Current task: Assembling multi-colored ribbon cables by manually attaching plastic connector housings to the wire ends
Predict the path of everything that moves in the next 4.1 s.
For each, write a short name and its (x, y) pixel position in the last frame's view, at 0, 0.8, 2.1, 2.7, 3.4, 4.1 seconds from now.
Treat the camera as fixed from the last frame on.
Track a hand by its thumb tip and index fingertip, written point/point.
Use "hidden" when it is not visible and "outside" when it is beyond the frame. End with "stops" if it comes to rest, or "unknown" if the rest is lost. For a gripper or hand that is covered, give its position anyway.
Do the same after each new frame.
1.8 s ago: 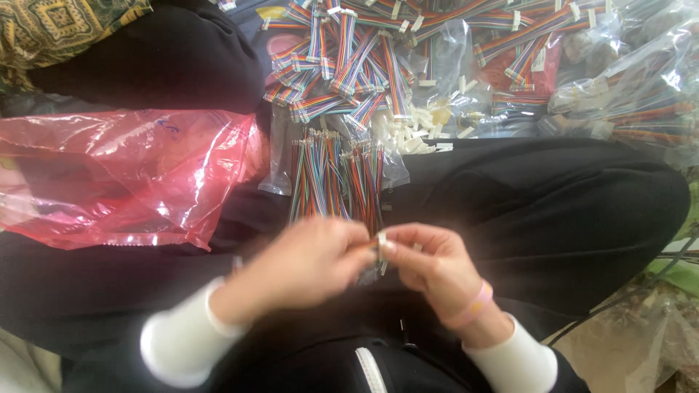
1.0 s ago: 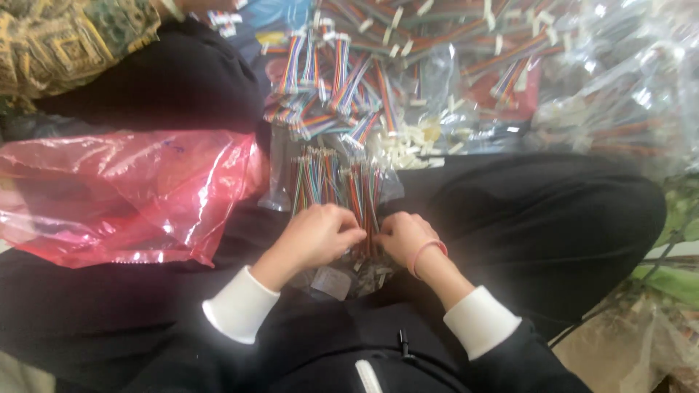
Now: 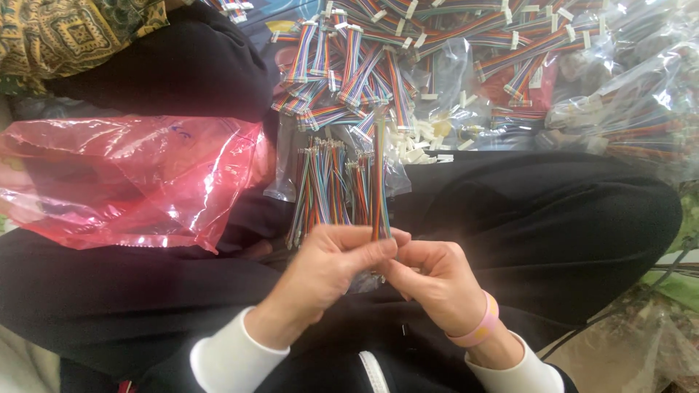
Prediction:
rainbow ribbon cable: (380, 191) (356, 265) (355, 283) (331, 308) (319, 315) (317, 305)
white plastic connector housing: hidden hidden hidden (402, 270) (394, 284) (392, 284)
left hand: (390, 249)/(405, 241) (385, 215)/(400, 218) (391, 253)/(402, 258) (372, 286)/(381, 296) (369, 309)/(367, 320) (368, 300)/(362, 313)
right hand: (384, 267)/(384, 284) (430, 236)/(407, 240) (418, 223)/(390, 234) (393, 279)/(374, 252) (405, 283)/(395, 274) (405, 284)/(392, 274)

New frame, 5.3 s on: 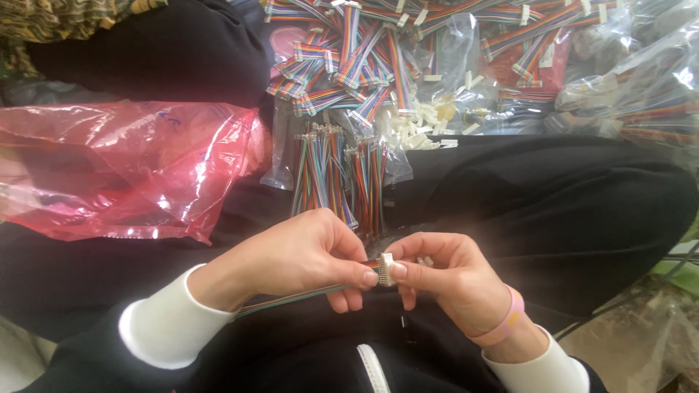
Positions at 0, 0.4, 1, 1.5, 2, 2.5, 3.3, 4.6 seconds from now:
rainbow ribbon cable: (311, 290) (310, 286) (310, 283) (300, 268) (308, 263) (333, 211) (337, 27) (337, 27)
rainbow ribbon cable: hidden hidden hidden hidden hidden hidden (384, 186) (366, 271)
white plastic connector housing: (388, 269) (380, 267) (379, 268) (381, 266) (385, 255) (391, 208) (375, 30) (375, 30)
left hand: (367, 282)/(361, 298) (363, 277)/(357, 293) (361, 273)/(354, 293) (360, 272)/(339, 298) (363, 265)/(341, 283) (364, 213)/(354, 219) (381, 230)/(382, 232) (403, 244)/(415, 250)
right hand: (398, 273)/(388, 264) (384, 273)/(378, 266) (383, 275)/(379, 270) (386, 273)/(381, 263) (393, 258)/(386, 245) (404, 215)/(404, 207) (396, 216)/(391, 225) (426, 215)/(397, 210)

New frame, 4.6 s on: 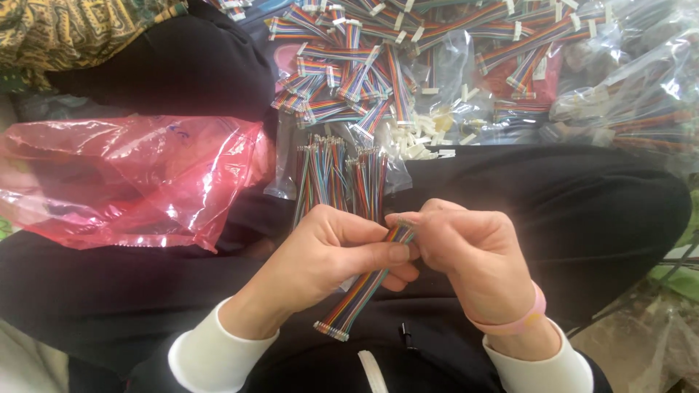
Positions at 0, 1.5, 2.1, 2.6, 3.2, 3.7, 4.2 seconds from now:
rainbow ribbon cable: (367, 282) (362, 285) (355, 289) (354, 287) (348, 276) (333, 296) (322, 301)
white plastic connector housing: hidden hidden hidden hidden (421, 242) (398, 252) (395, 271)
left hand: (403, 255)/(414, 260) (404, 251)/(419, 253) (401, 251)/(412, 261) (394, 250)/(405, 258) (389, 246)/(400, 249) (378, 283)/(384, 294) (378, 293)/(378, 306)
right hand: (425, 227)/(397, 222) (416, 218)/(395, 234) (411, 223)/(389, 236) (418, 217)/(394, 229) (428, 218)/(392, 198) (405, 263)/(385, 228) (409, 274)/(396, 268)

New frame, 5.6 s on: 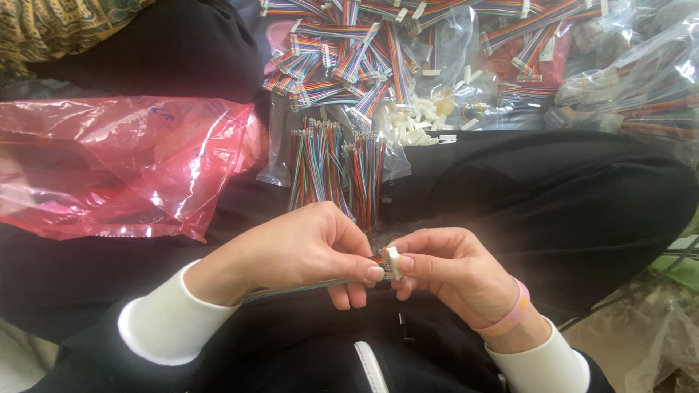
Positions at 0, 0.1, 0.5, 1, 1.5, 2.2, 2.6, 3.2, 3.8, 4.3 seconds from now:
rainbow ribbon cable: (315, 284) (315, 284) (315, 285) (313, 280) (308, 272) (307, 256) (314, 252) (318, 252) (363, 63) (327, 15)
white plastic connector housing: (393, 263) (394, 266) (391, 265) (386, 262) (383, 259) (386, 249) (387, 248) (390, 248) (398, 38) outside
left hand: (374, 279)/(367, 292) (374, 281)/(366, 294) (371, 279)/(363, 291) (368, 273)/(362, 290) (360, 274)/(354, 291) (362, 258)/(342, 266) (368, 257)/(356, 270) (369, 246)/(352, 254) (353, 92)/(341, 89) (362, 193)/(360, 190)
right hand: (408, 264)/(391, 256) (408, 268)/(392, 262) (403, 270)/(388, 261) (396, 268)/(385, 260) (391, 269)/(383, 257) (393, 254)/(385, 246) (395, 251)/(390, 242) (390, 240)/(387, 235) (404, 196)/(398, 196) (381, 216)/(386, 233)

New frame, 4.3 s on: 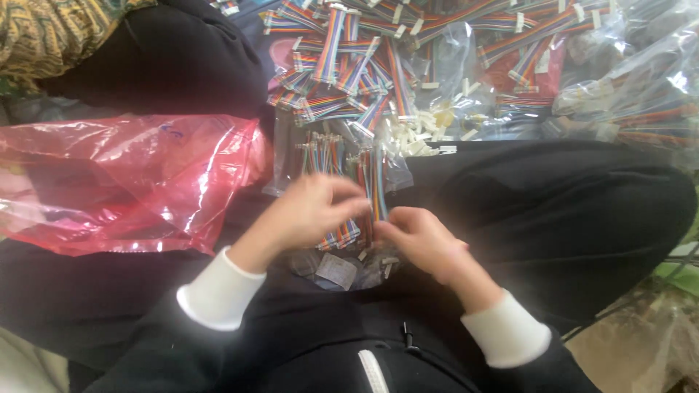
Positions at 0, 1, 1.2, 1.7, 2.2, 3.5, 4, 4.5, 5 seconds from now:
rainbow ribbon cable: (376, 196) (346, 222) (349, 266) (353, 279) (341, 248) (315, 287) stops
white plastic connector housing: hidden hidden hidden hidden (396, 224) (391, 265) (392, 265) (388, 264) (386, 269)
left hand: (362, 207)/(360, 203) (325, 158)/(347, 151) (380, 224)/(396, 220) (388, 251)/(402, 251) (363, 216)/(380, 213) (370, 276)/(364, 291) stops
right hand: (381, 227)/(386, 244) (376, 294)/(361, 295) (426, 226)/(398, 216) (410, 219)/(381, 228) (417, 220)/(383, 181) (404, 264)/(391, 256) (407, 265)/(391, 256) (403, 262)/(386, 256) (397, 272)/(386, 263)

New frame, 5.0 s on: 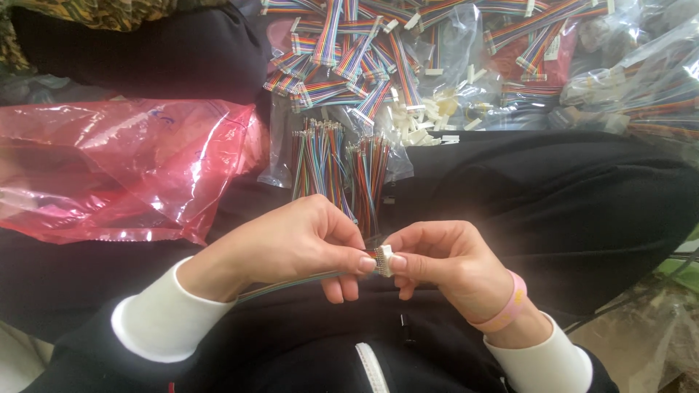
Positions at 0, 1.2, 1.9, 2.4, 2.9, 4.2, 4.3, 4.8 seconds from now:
rainbow ribbon cable: (311, 276) (306, 266) (313, 242) hidden hidden hidden hidden hidden
white plastic connector housing: (387, 260) (375, 253) (386, 231) hidden hidden hidden hidden hidden
clear plastic bag of white connectors: (431, 114) (431, 114) (431, 114) (431, 114) (421, 106) (421, 113) (425, 115) (419, 106)
left hand: (366, 269)/(360, 282) (355, 264)/(344, 284) (374, 236)/(358, 249) (371, 38)/outside (349, 83)/(379, 68) (395, 83)/(394, 85) (392, 100)/(387, 105) (402, 117)/(402, 120)
right hand: (398, 263)/(387, 254) (379, 263)/(373, 254) (389, 232)/(385, 226) (486, 100)/(480, 94) (457, 76)/(461, 77) (468, 124)/(470, 120) (464, 122)/(467, 122) (440, 114)/(438, 125)

